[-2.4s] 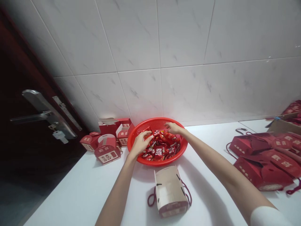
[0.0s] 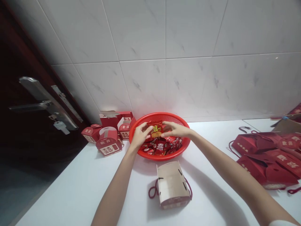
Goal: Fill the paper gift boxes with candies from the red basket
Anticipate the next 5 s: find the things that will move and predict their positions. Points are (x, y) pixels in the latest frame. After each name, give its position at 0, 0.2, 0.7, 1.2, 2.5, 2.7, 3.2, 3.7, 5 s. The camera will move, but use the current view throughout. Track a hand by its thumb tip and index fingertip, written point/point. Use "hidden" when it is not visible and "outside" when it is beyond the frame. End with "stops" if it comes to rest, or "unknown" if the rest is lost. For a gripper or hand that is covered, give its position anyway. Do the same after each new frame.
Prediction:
left hand: (154, 125)/(153, 126) (151, 124)/(148, 127) (152, 125)/(148, 128) (152, 125)/(147, 130) (155, 128)/(154, 124) (152, 126)/(150, 122) (153, 126)/(150, 122) (156, 127)/(155, 124) (153, 125)/(150, 126)
right hand: (162, 137)/(157, 128) (178, 146)/(172, 141) (167, 133)/(165, 134) (166, 138)/(169, 138) (162, 131)/(157, 133) (168, 135)/(163, 136) (173, 147)/(173, 143) (159, 129)/(163, 128) (168, 132)/(167, 133)

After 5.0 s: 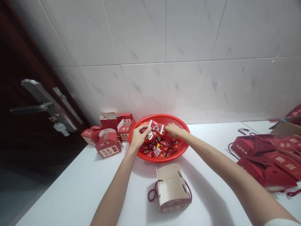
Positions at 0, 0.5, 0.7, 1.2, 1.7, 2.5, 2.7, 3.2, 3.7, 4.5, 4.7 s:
red gift box with red cords: (172, 188) (172, 188) (172, 188) (172, 188) (176, 192) (177, 195) (176, 195) (178, 197) (179, 196) (176, 192) (176, 192)
handful of wrapped candies: (154, 131) (164, 140) (169, 147) (174, 175) (178, 184) (175, 192) (175, 195) (177, 194) (179, 193) hidden hidden
left hand: (153, 127)/(150, 128) (166, 135)/(161, 122) (170, 140)/(165, 128) (163, 169)/(161, 162) (161, 187)/(163, 189) (168, 207)/(166, 196) (168, 208)/(167, 197) (168, 208)/(168, 198) (182, 202)/(180, 175) (172, 188)/(181, 168) (173, 189)/(181, 170)
right hand: (168, 134)/(167, 135) (170, 141)/(169, 138) (175, 151)/(174, 147) (177, 185)/(177, 182) (185, 194)/(181, 192) (183, 184)/(169, 190) (182, 191)/(173, 191) (183, 193)/(177, 192) (185, 190)/(176, 178) (175, 191)/(176, 177) (175, 193)/(174, 180)

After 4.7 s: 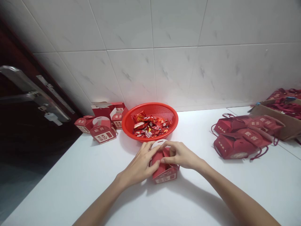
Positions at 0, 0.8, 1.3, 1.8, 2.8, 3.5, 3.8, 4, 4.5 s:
red gift box with red cords: (164, 166) (164, 165) (164, 165) (165, 165) (165, 166) (170, 165) (180, 163) (180, 155) (188, 137)
left hand: (159, 160)/(165, 146) (160, 160)/(162, 149) (161, 163)/(161, 159) (162, 163)/(162, 159) (163, 162)/(163, 147) (154, 152)/(153, 139) (171, 148)/(173, 131) (181, 140)/(181, 125) (176, 133)/(176, 121)
right hand: (159, 162)/(160, 154) (169, 172)/(169, 165) (170, 159)/(171, 145) (168, 148)/(169, 151) (170, 152)/(169, 151) (188, 147)/(183, 140) (169, 151)/(171, 146) (174, 144)/(171, 138) (195, 121)/(191, 120)

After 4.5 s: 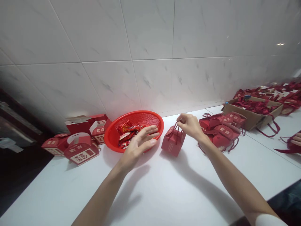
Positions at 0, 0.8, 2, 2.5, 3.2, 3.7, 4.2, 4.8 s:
red gift box with red cords: (173, 142) (197, 130) stops
red gift box with tan cords: (81, 149) (81, 149) (78, 156) (111, 184) (149, 174) (150, 171) stops
left hand: (159, 140)/(159, 128) (108, 145)/(113, 140) (66, 155)/(69, 149) (102, 171)/(112, 159) (132, 175)/(139, 170) (129, 142)/(134, 139) (139, 151)/(145, 133) (137, 131)/(137, 128)
right hand: (178, 125)/(174, 124) (204, 117)/(202, 117) (145, 184)/(141, 189) (125, 178)/(114, 172) (158, 168)/(161, 168) (154, 151)/(153, 154) (147, 143)/(149, 147) (147, 143)/(149, 147)

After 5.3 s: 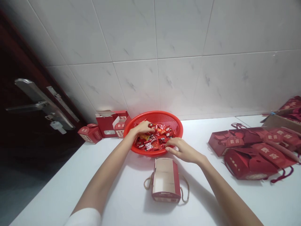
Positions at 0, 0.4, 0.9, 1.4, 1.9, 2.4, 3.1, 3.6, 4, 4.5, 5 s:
left hand: (153, 131)/(150, 130) (153, 131)/(153, 132) (155, 143)/(153, 139) (154, 143)/(158, 139) (167, 131)/(165, 124) (170, 130)/(169, 125) (169, 128)/(173, 129) (167, 130)/(172, 131) (164, 133)/(166, 130) (167, 131)/(169, 126) (162, 125)/(162, 124)
right hand: (165, 147)/(166, 152) (165, 147)/(166, 152) (165, 147)/(166, 152) (165, 148)/(166, 152) (170, 133)/(173, 127) (172, 133)/(174, 126) (167, 135)/(172, 127) (166, 135)/(173, 127) (167, 134)/(171, 129) (165, 136)/(166, 127) (169, 131)/(171, 127)

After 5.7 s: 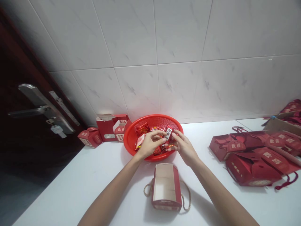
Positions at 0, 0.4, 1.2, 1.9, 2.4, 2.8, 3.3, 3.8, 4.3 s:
red and gold candy packet: (142, 129) (142, 129) (145, 128) (156, 131) (156, 131) (156, 131) (156, 131) (158, 134) (159, 134)
left hand: (168, 139)/(167, 136) (171, 140)/(171, 137) (141, 133)/(148, 131) (147, 129)/(149, 124) (149, 146)/(149, 139) (147, 143)/(149, 139) (155, 135)/(154, 139) (154, 129)/(155, 133) (157, 132)/(158, 129)

